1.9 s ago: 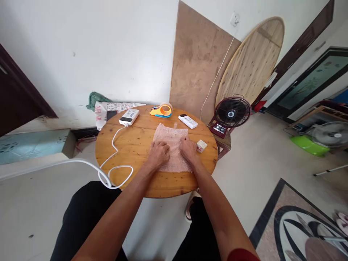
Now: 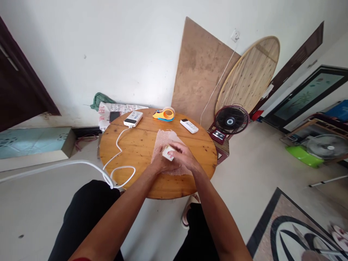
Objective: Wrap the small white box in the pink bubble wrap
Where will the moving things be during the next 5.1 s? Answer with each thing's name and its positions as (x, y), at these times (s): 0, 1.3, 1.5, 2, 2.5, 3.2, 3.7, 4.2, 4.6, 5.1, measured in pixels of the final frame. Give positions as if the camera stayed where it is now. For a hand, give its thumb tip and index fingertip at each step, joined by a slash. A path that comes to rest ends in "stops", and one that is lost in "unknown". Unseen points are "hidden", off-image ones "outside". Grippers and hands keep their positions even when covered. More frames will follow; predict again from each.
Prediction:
small white box: (169, 153) (176, 150) stops
pink bubble wrap sheet: hidden (171, 154) (170, 154) (171, 153) (174, 152) (175, 154) (175, 154) (177, 146) stops
right hand: (171, 153)/(168, 144) (176, 154)/(176, 145) (176, 154)/(177, 145) (176, 154)/(177, 143) (189, 143)/(188, 138) (194, 142)/(192, 142) (195, 142)/(191, 143) (198, 140)/(190, 142) (186, 149)/(185, 145) (184, 145)/(183, 146)

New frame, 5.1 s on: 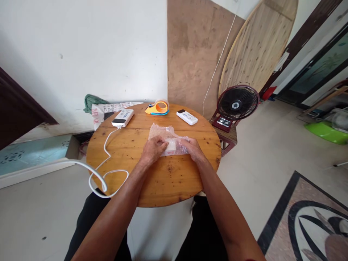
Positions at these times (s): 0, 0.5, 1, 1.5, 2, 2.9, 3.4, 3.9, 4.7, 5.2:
pink bubble wrap sheet: (169, 142) (170, 144) (169, 145) (166, 145) (164, 144) (165, 143) (169, 141) (170, 142) (176, 144) (173, 142)
left hand: (167, 143)/(164, 145) (168, 147)/(165, 148) (168, 147)/(166, 145) (168, 146)/(166, 145) (157, 145)/(155, 139) (159, 148)/(156, 153) (168, 151)/(170, 153) (169, 155)/(174, 155) (171, 155)/(172, 158) (171, 155)/(173, 158)
right hand: (178, 141)/(178, 143) (180, 147)/(181, 148) (179, 147)/(179, 145) (174, 150)/(171, 146) (168, 156)/(165, 150) (168, 156)/(164, 149) (171, 156)/(169, 138) (174, 156)/(171, 138) (188, 145)/(189, 142) (183, 149)/(182, 151)

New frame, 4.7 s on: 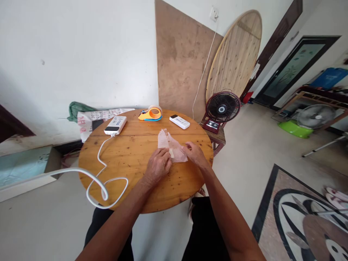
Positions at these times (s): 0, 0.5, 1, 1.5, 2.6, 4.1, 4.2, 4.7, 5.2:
left hand: (169, 159)/(170, 162) (168, 159)/(170, 162) (168, 159)/(170, 162) (168, 159)/(171, 160) (169, 160)/(173, 158) (165, 159)/(171, 157) (165, 159)/(171, 159) (166, 158)/(168, 156) (170, 151)/(167, 149)
right hand: (183, 148)/(184, 145) (179, 152)/(178, 155) (182, 151)/(181, 152) (181, 152)/(182, 148) (176, 151)/(180, 142) (176, 150)/(173, 146) (176, 150)/(173, 146) (172, 154)/(167, 145) (171, 153)/(165, 140)

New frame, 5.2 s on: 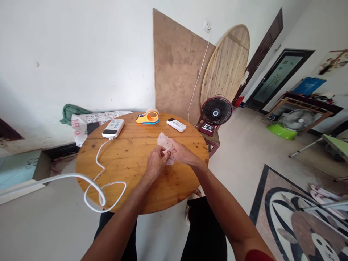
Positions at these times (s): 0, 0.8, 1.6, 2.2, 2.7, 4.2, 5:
right hand: (170, 154)/(164, 142) (175, 139)/(172, 139) (167, 134)/(168, 138) (167, 140)/(165, 141) (166, 140)/(168, 141) (167, 140)/(167, 141) (168, 135)/(170, 137)

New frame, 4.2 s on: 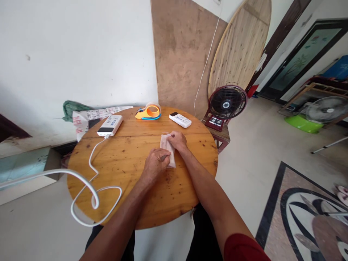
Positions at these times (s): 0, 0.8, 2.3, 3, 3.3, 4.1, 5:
pink bubble wrap sheet: (168, 150) (168, 148) (167, 161) (164, 162) (164, 160) (165, 162) (166, 165)
left hand: (166, 156)/(171, 155) (166, 157)/(171, 154) (165, 158)/(165, 159) (157, 165)/(157, 157) (168, 166)/(164, 169) (164, 164)/(163, 162) (162, 170)/(164, 162)
right hand: (169, 138)/(170, 139) (169, 134)/(172, 135) (170, 163)/(168, 163) (171, 163)/(168, 162) (171, 159)/(171, 160) (171, 164)/(168, 165) (173, 173)/(164, 170)

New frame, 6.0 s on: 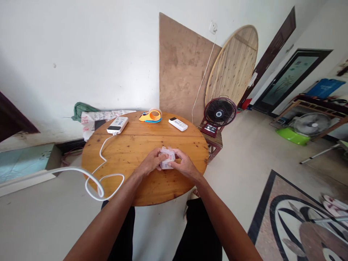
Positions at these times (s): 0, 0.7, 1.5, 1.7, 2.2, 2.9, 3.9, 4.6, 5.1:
right hand: (168, 164)/(168, 152) (169, 159)/(168, 154) (170, 159)/(168, 152) (170, 159)/(168, 152) (170, 159)/(168, 154) (175, 156)/(172, 151) (174, 152)/(171, 152) (172, 157)/(168, 157) (172, 158)/(167, 157)

